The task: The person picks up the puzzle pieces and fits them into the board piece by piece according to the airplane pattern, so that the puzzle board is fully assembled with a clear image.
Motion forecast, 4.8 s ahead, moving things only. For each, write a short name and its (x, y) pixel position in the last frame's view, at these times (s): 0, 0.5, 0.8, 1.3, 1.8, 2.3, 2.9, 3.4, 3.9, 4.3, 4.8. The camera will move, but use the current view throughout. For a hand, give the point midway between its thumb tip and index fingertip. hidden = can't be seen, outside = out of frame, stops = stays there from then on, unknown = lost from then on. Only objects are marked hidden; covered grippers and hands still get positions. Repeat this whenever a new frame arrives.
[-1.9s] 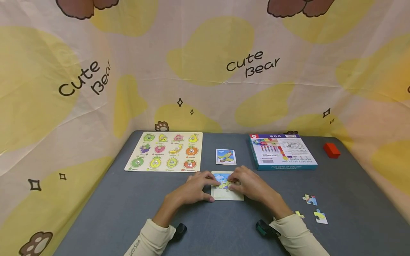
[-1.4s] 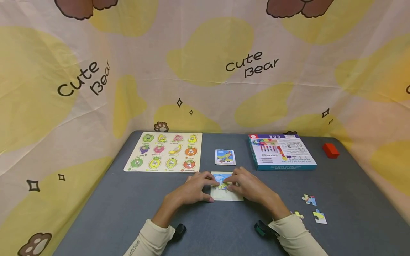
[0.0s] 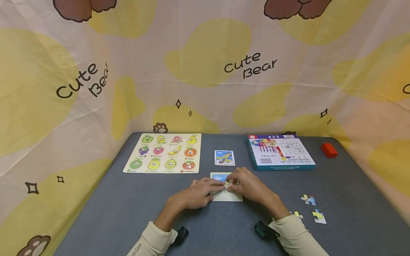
blue and yellow jigsaw edge piece: (309, 200) (309, 200) (309, 200) (309, 200) (309, 200) (309, 199) (309, 199) (297, 195) (274, 189) (257, 187) (242, 187)
right hand: (225, 186) (233, 185) (246, 186) (276, 192) (299, 198) (309, 201) (310, 201) (298, 198) (274, 192) (258, 189) (243, 189)

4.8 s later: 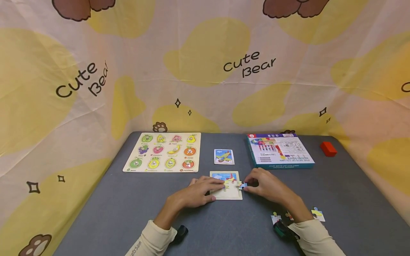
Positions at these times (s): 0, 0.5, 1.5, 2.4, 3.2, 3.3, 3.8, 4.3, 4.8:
blue and yellow jigsaw edge piece: (242, 186) (234, 185) stops
left hand: (219, 192) (219, 192) (218, 193) (218, 193) (225, 197) (225, 198) (225, 198) (224, 198) (222, 196)
right hand: (243, 187) (235, 187) (232, 187) (230, 187) (231, 184) (232, 184) (241, 191) (264, 211) (276, 223)

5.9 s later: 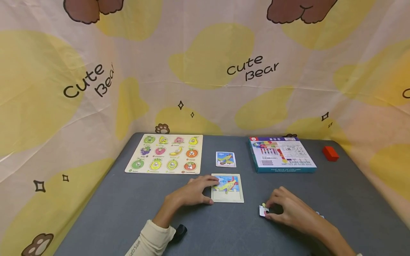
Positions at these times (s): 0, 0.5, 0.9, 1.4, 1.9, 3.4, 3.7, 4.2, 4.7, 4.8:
white jigsaw corner piece with red patch: (264, 210) (241, 198) (228, 195) (220, 194) stops
right hand: (262, 215) (241, 201) (227, 197) (220, 196) (218, 196) (217, 192) (219, 191) (239, 195) (262, 202) (266, 205)

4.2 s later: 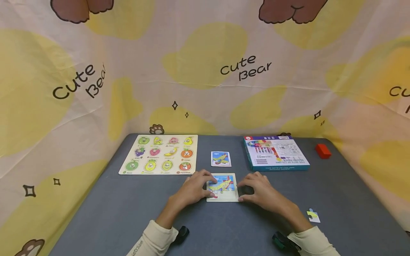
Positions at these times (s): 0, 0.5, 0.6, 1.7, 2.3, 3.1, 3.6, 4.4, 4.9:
yellow, red and white jigsaw edge piece: (290, 217) (290, 217) (290, 217) (290, 217) (289, 216) (267, 201) (247, 195) (223, 195) (222, 195)
right hand: (234, 194) (257, 201) (261, 203) (290, 220) (289, 219) (268, 205) (246, 198) (224, 195) (222, 196)

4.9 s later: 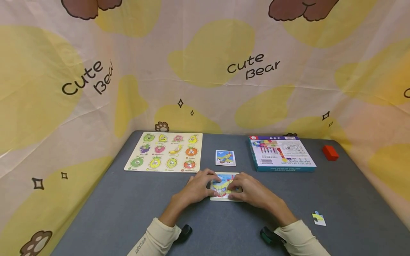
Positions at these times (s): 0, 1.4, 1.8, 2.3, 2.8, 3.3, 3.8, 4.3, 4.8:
right hand: (226, 195) (227, 193) (228, 195) (226, 195) (226, 193) (236, 191) (265, 199) (291, 210) (311, 217)

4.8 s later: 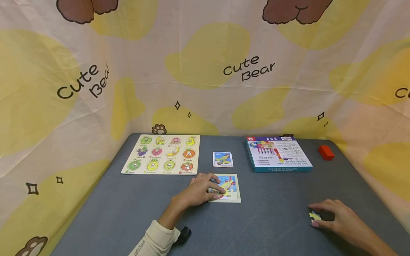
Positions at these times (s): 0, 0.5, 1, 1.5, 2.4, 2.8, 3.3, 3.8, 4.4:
yellow and white jigsaw corner piece: (315, 217) (316, 218) (316, 218) (305, 210) (261, 195) (245, 193) (234, 194) stops
right hand: (308, 216) (315, 221) (317, 222) (305, 215) (260, 199) (244, 196) (233, 196) (232, 196) (229, 196)

